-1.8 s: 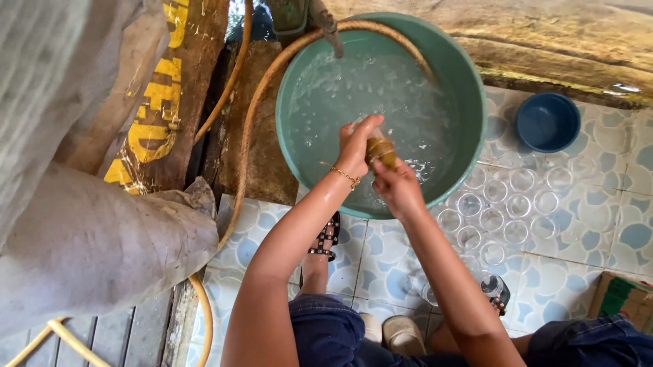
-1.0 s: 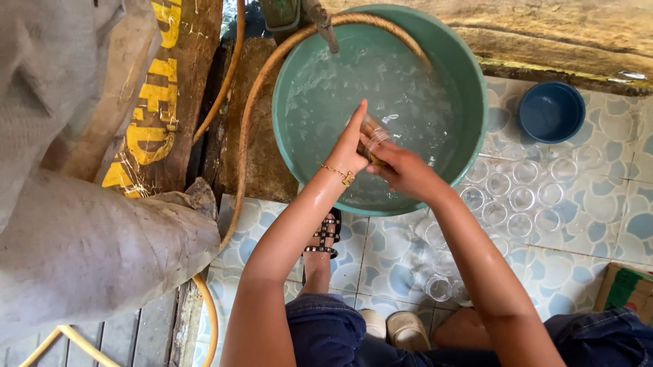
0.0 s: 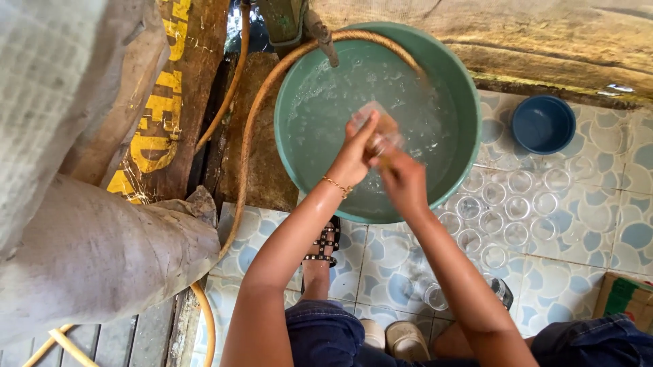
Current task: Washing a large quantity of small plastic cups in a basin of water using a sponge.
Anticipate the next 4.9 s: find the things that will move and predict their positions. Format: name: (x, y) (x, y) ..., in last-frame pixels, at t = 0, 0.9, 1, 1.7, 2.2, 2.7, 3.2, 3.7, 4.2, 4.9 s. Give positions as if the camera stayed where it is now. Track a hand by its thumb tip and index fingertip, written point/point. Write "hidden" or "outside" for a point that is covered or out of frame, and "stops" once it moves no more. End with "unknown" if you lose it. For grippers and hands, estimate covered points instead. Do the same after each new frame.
yellow sponge cloth: (382, 146) (385, 174) (399, 158) (375, 144) (400, 124) (393, 135) (386, 147) (378, 160) (377, 140) (376, 148)
small clear plastic cup: (377, 126) (346, 126) (351, 135) (358, 156) (374, 138) (359, 145) (367, 157) (365, 154) (359, 150) (383, 147)
left hand: (377, 116)/(365, 115) (328, 102)/(329, 110) (335, 111)/(326, 128) (360, 136)/(337, 146) (391, 134)/(366, 115) (344, 127)/(343, 138) (362, 135)/(357, 141) (358, 129)/(359, 130) (347, 131)/(353, 139) (376, 125)/(378, 110)
right hand: (373, 161)/(382, 155) (396, 167)/(394, 169) (398, 161)/(400, 160) (367, 157)/(380, 135) (407, 108)/(400, 123) (399, 144)/(410, 146) (379, 151)/(381, 138) (384, 171)/(400, 122) (381, 166)/(370, 155) (389, 180)/(385, 174)

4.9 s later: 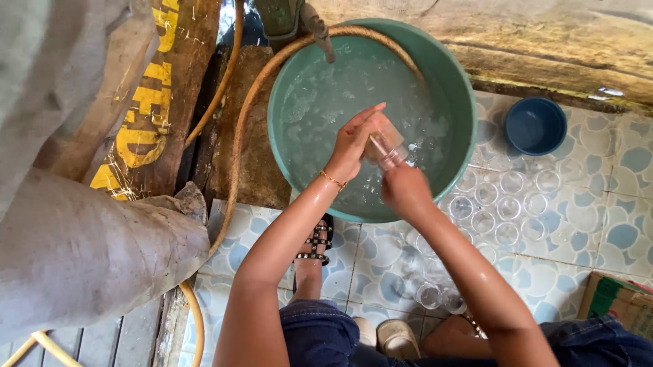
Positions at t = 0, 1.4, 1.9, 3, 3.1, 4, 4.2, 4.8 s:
yellow sponge cloth: (375, 144) (372, 144) (376, 139) (358, 118) (365, 159) (382, 240) stops
small clear plastic cup: (384, 143) (376, 145) (383, 139) (371, 127) (364, 131) (330, 144) (334, 148) (363, 147)
left hand: (377, 121)/(380, 105) (374, 154)/(386, 106) (373, 120)/(382, 106) (377, 118)/(360, 109) (363, 116)/(354, 114) (345, 131)/(325, 137) (351, 142)/(325, 138) (351, 132)/(342, 140)
right hand: (388, 176)/(384, 171) (357, 191)/(358, 161) (352, 177)/(376, 148) (356, 161)/(360, 135) (354, 164)/(353, 152) (403, 185)/(393, 187) (414, 146)/(412, 151) (415, 142)/(416, 144)

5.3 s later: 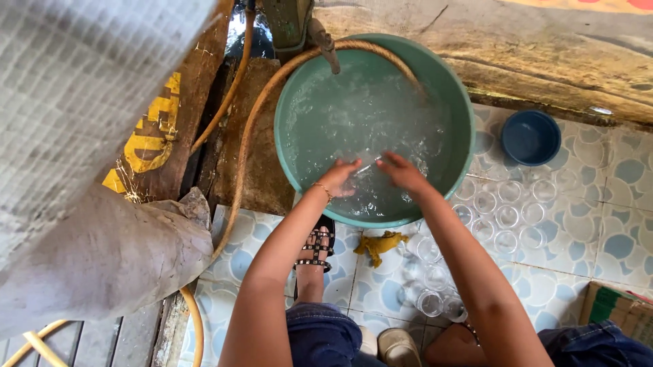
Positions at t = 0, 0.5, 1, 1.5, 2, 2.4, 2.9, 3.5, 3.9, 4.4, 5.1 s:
small clear plastic cup: (363, 166) (374, 151) (385, 137) (365, 177) (381, 169) (371, 173) (360, 176) (352, 159) (354, 169) (356, 171) (409, 126)
left hand: (362, 156)/(348, 161) (362, 127)/(362, 137) (377, 125)/(377, 126) (362, 151)/(358, 166) (384, 158)/(380, 143) (374, 146)/(370, 153) (360, 159)/(353, 162) (352, 137)/(340, 141) (355, 148)/(340, 153) (355, 151)/(338, 158) (386, 121)/(388, 106)
right hand: (379, 164)/(386, 156) (393, 156)/(392, 157) (407, 136)/(388, 145) (383, 175)/(384, 172) (399, 168)/(386, 168) (376, 191)/(377, 191) (376, 171)/(381, 172) (419, 157)/(418, 157) (396, 160)/(390, 158) (389, 165)/(391, 158) (425, 115)/(398, 114)

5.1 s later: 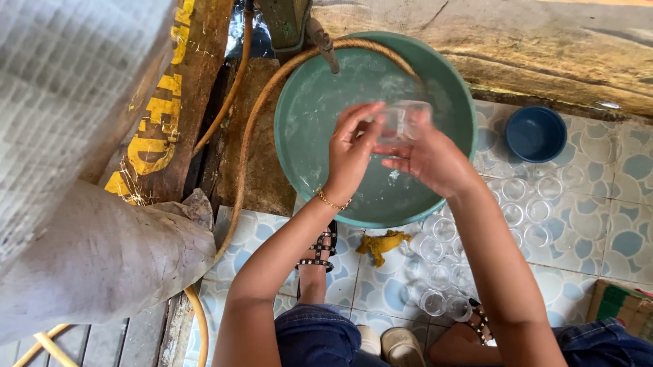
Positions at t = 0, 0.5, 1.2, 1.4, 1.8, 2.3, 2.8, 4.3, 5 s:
small clear plastic cup: (401, 123) (382, 174) (370, 148) (368, 148) (358, 162) (373, 133) (443, 136) outside hidden
small clear plastic cup: (537, 236) (537, 236) (537, 236) (537, 236) (537, 236) (537, 236) (537, 236) (537, 236) (510, 249)
left hand: (378, 118)/(379, 103) (375, 152)/(369, 160) (357, 115)/(363, 132) (364, 121)/(353, 127) (356, 144)/(342, 150) (359, 104)/(354, 104) (379, 106)/(385, 71) (387, 186)/(383, 173) (390, 199)/(385, 182)
right hand: (416, 111)/(391, 112) (376, 170)/(389, 155) (388, 157)/(388, 151) (425, 144)/(424, 146) (391, 158)/(379, 157) (395, 136)/(394, 129) (465, 143)/(430, 111) outside (520, 255)/(521, 245)

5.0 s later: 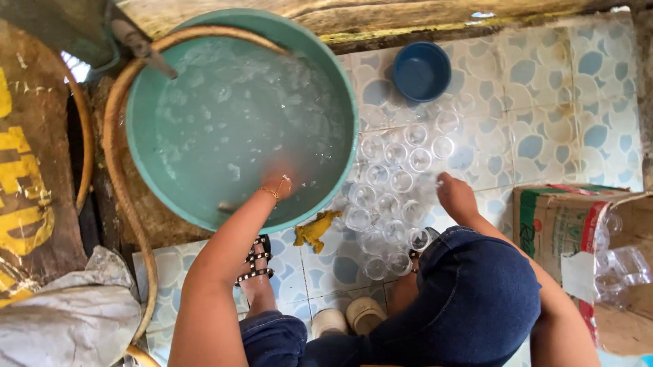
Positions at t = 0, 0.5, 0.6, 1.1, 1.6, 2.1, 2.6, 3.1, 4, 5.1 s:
yellow sponge cloth: (315, 229) (315, 229) (315, 229) (315, 229) (315, 229) (306, 232) (299, 168) (253, 166) (272, 158) (254, 192)
small clear plastic cup: (432, 187) (407, 121) (313, 146) (265, 157) (259, 158) (252, 160) (243, 163) (232, 163) (243, 153) (251, 168)
left hand: (308, 177)/(299, 161) (258, 166)/(229, 132) (262, 190)/(222, 138) (262, 158)/(264, 142) (265, 175)/(252, 169) (272, 169)/(267, 166) (247, 165)/(246, 140) (236, 150)/(230, 145) (250, 144)/(234, 134) (239, 136)/(244, 144)
right hand: (440, 190)/(439, 180) (435, 131)/(418, 111) (337, 146)/(322, 128) (281, 159)/(276, 151) (281, 201)/(276, 200) (309, 247)/(295, 234) (301, 192)/(289, 162) (264, 175)/(258, 180) (254, 169)/(261, 168) (246, 198)/(246, 194)

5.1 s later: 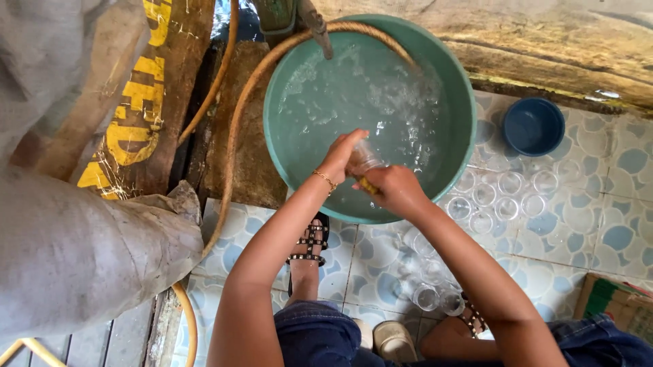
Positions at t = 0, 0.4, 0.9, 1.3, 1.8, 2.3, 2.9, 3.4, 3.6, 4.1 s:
yellow sponge cloth: (367, 183) (408, 140) (392, 167) (390, 162) (389, 156) (387, 149) (382, 157) (373, 153) (390, 152) (383, 143)
small clear plastic cup: (364, 161) (365, 149) (362, 156) (375, 160) (353, 147) (365, 154) (384, 157) (381, 158) (390, 155) (396, 153)
left hand: (368, 130)/(361, 138) (375, 140)/(354, 139) (367, 145)/(349, 140) (391, 173)/(383, 147) (362, 144)/(343, 135) (357, 134)/(354, 141) (382, 127)/(381, 132) (388, 158)/(389, 127) (394, 160)/(390, 124) (414, 151)/(390, 135)
right hand: (365, 187)/(367, 182) (386, 142)/(406, 149) (400, 152)/(386, 160) (397, 133)/(391, 150) (387, 172)/(386, 165) (391, 158)/(389, 152) (408, 181)/(392, 160) (397, 190)/(388, 174) (406, 183)/(397, 168) (399, 188)/(395, 182)

